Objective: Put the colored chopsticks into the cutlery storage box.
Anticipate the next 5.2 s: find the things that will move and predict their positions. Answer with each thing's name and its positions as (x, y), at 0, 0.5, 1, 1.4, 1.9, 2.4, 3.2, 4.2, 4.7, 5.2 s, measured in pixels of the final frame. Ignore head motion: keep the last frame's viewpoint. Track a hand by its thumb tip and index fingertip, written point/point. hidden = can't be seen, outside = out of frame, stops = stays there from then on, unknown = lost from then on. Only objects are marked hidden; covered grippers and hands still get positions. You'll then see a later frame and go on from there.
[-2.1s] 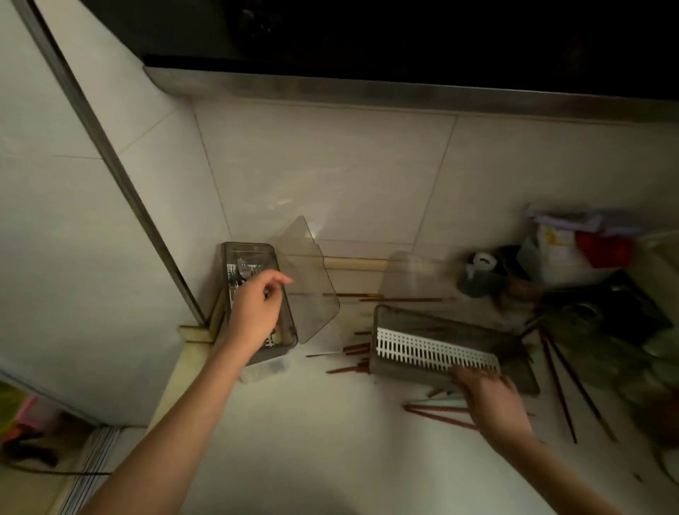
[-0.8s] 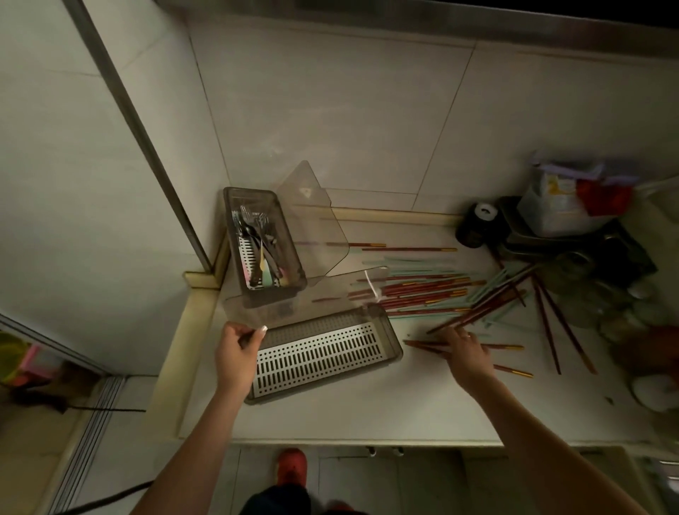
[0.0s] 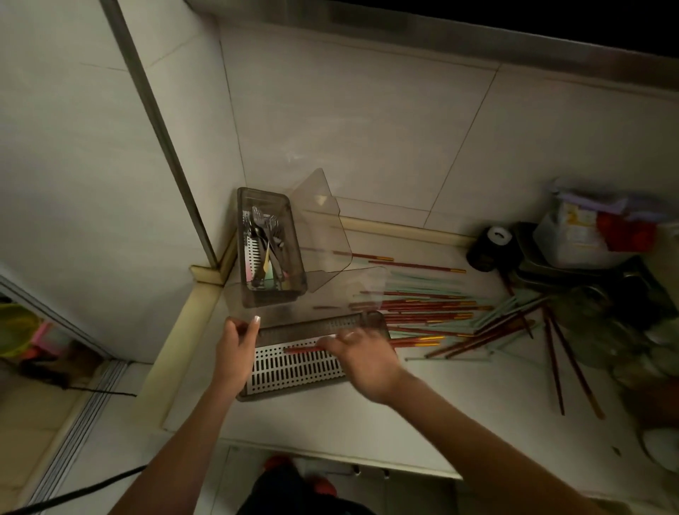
pair of red gold-tipped chopsticks: (366, 345) (311, 365) (315, 352) stops
mint green chopstick: hidden (448, 360) (448, 360) (453, 365) (449, 336) (434, 330) (326, 358) stops
red gold-tipped chopstick: hidden hidden hidden hidden hidden hidden (490, 341) (489, 342) (477, 337) (403, 327)
right hand: (344, 350)/(315, 329) (298, 360)/(280, 355) (448, 333)/(440, 331) (452, 367)/(447, 357) (430, 340)/(423, 336) (416, 337)/(412, 328) (325, 355)/(304, 349) (470, 353)/(461, 356) (456, 341)/(456, 346) (368, 354)/(364, 349)

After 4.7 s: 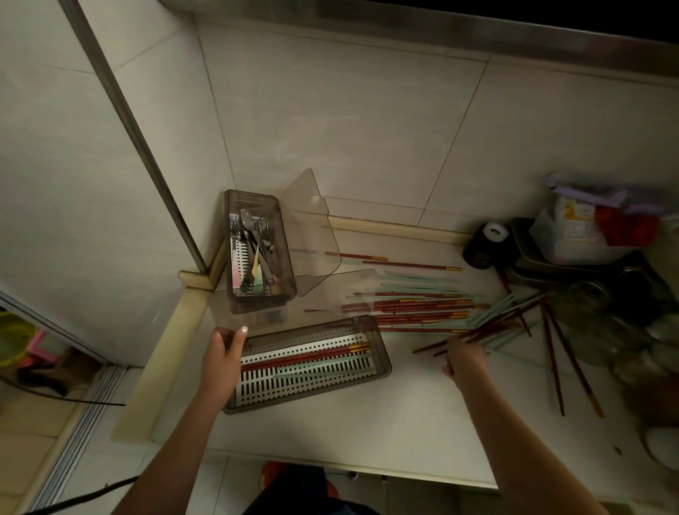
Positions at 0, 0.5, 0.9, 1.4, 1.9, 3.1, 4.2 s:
red gold-tipped chopstick: (472, 337) (393, 331) (327, 364) (311, 373) (305, 380) stops
mint green chopstick: hidden hidden hidden hidden (424, 324) (419, 313) (316, 373)
right hand: (451, 341)/(451, 346) (358, 360)/(353, 353) (274, 358)/(270, 363) (264, 366)/(258, 369) (421, 333)/(415, 324) (428, 324)/(411, 302) (421, 336)/(420, 328)

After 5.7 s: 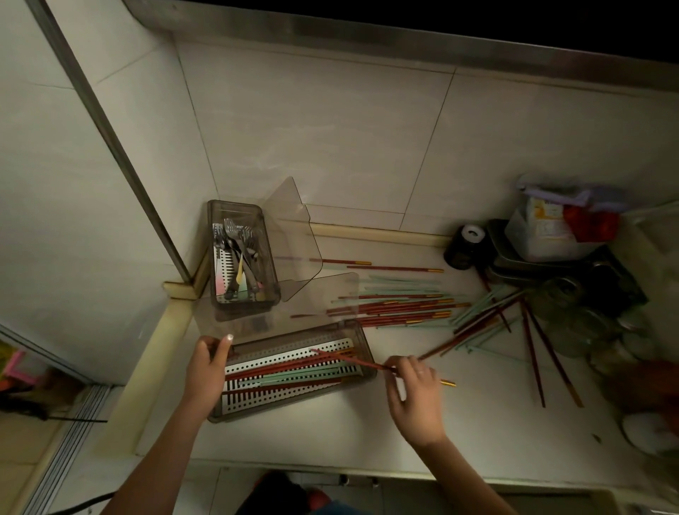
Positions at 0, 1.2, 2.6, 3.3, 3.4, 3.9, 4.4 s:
red gold-tipped chopstick: (384, 367) (296, 388) hidden hidden hidden hidden hidden
red gold-tipped chopstick: (393, 322) (395, 319) (393, 353) (308, 393) hidden hidden hidden
left hand: (228, 335)/(226, 350) (229, 336)/(224, 350) (225, 351)/(222, 365) stops
right hand: (388, 374)/(383, 368) (396, 337)/(392, 306) (377, 357)/(370, 353) (397, 311)/(392, 310) (404, 308)/(398, 308) (393, 323)/(390, 302) (411, 332)/(396, 317)

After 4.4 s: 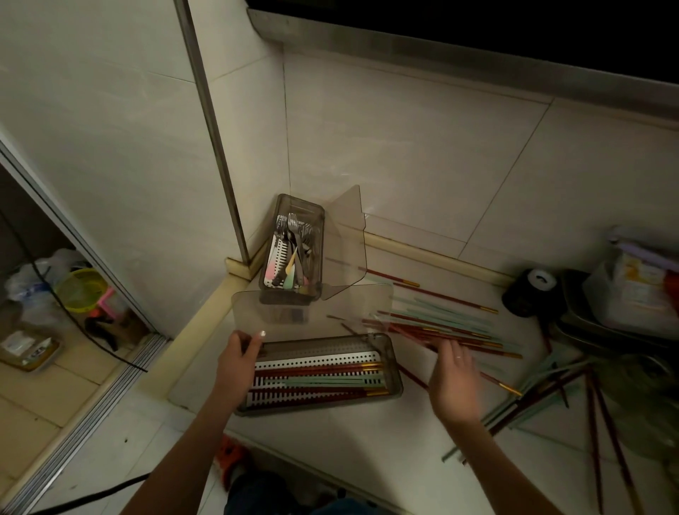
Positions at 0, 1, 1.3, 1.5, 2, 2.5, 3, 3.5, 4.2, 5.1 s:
red gold-tipped chopstick: (454, 360) (322, 377) (319, 370) hidden hidden hidden hidden hidden hidden hidden
red gold-tipped chopstick: (400, 367) (400, 367) (400, 367) (396, 365) (442, 361) (358, 365) (320, 370) hidden hidden hidden
red gold-tipped chopstick: hidden hidden hidden hidden (530, 411) (530, 411) (530, 411) (527, 411) (484, 380) (329, 361)
right hand: (443, 366)/(431, 346) (337, 377)/(326, 373) (412, 350)/(410, 335) (406, 372)/(412, 363) (454, 376)/(447, 366) (366, 368)/(357, 366) (376, 354)/(369, 344) (500, 411)/(538, 411) (458, 379)/(453, 373) (331, 375)/(316, 351)

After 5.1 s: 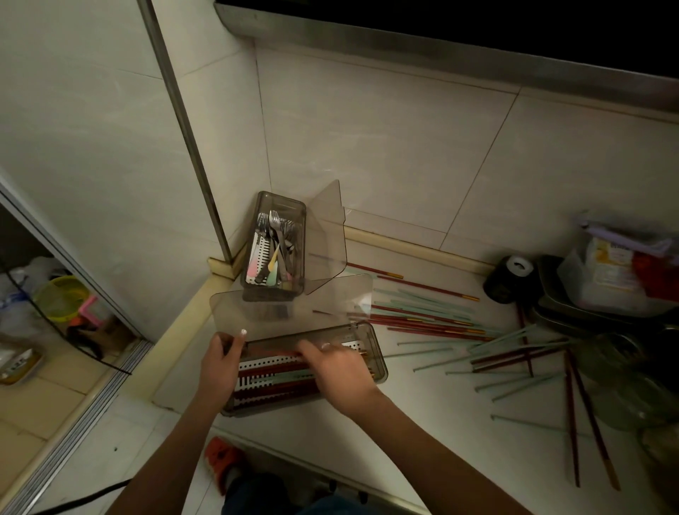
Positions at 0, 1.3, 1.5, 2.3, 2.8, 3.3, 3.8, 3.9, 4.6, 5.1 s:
mint green chopstick: (437, 342) (436, 341) (432, 336) (321, 385) stops
mint green chopstick: (422, 351) (422, 351) (422, 351) (422, 351) (424, 346) (406, 329) (322, 379) stops
red gold-tipped chopstick: hidden hidden hidden (439, 332) (439, 332) (439, 332) (439, 332) (439, 332) (440, 333) (431, 314)
right hand: (316, 368)/(301, 345) (420, 345)/(414, 335) (412, 333)/(408, 331) (353, 345)/(336, 329) (406, 352)/(407, 342) (404, 328)/(401, 329) (325, 361)/(323, 362) (325, 355)/(322, 355) (429, 335)/(422, 312) (425, 323)/(412, 307)

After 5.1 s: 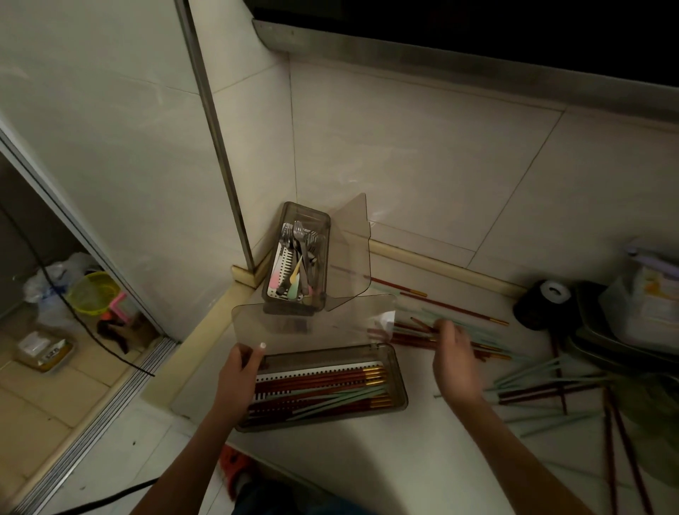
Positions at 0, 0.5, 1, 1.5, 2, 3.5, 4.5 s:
red gold-tipped chopstick: (456, 340) (356, 380) (323, 386) (320, 383) hidden hidden hidden
small bunch of red gold-tipped chopsticks: hidden (435, 347) (435, 347) (435, 347) (441, 346) (322, 403) (322, 403)
red gold-tipped chopstick: hidden hidden hidden hidden hidden (445, 340) (432, 335)
right hand: (448, 347)/(436, 329) (368, 364)/(360, 353) (319, 395)/(313, 386) (430, 330)/(436, 322) (430, 345)/(435, 333) (395, 336)/(394, 333) (443, 348)/(436, 339)

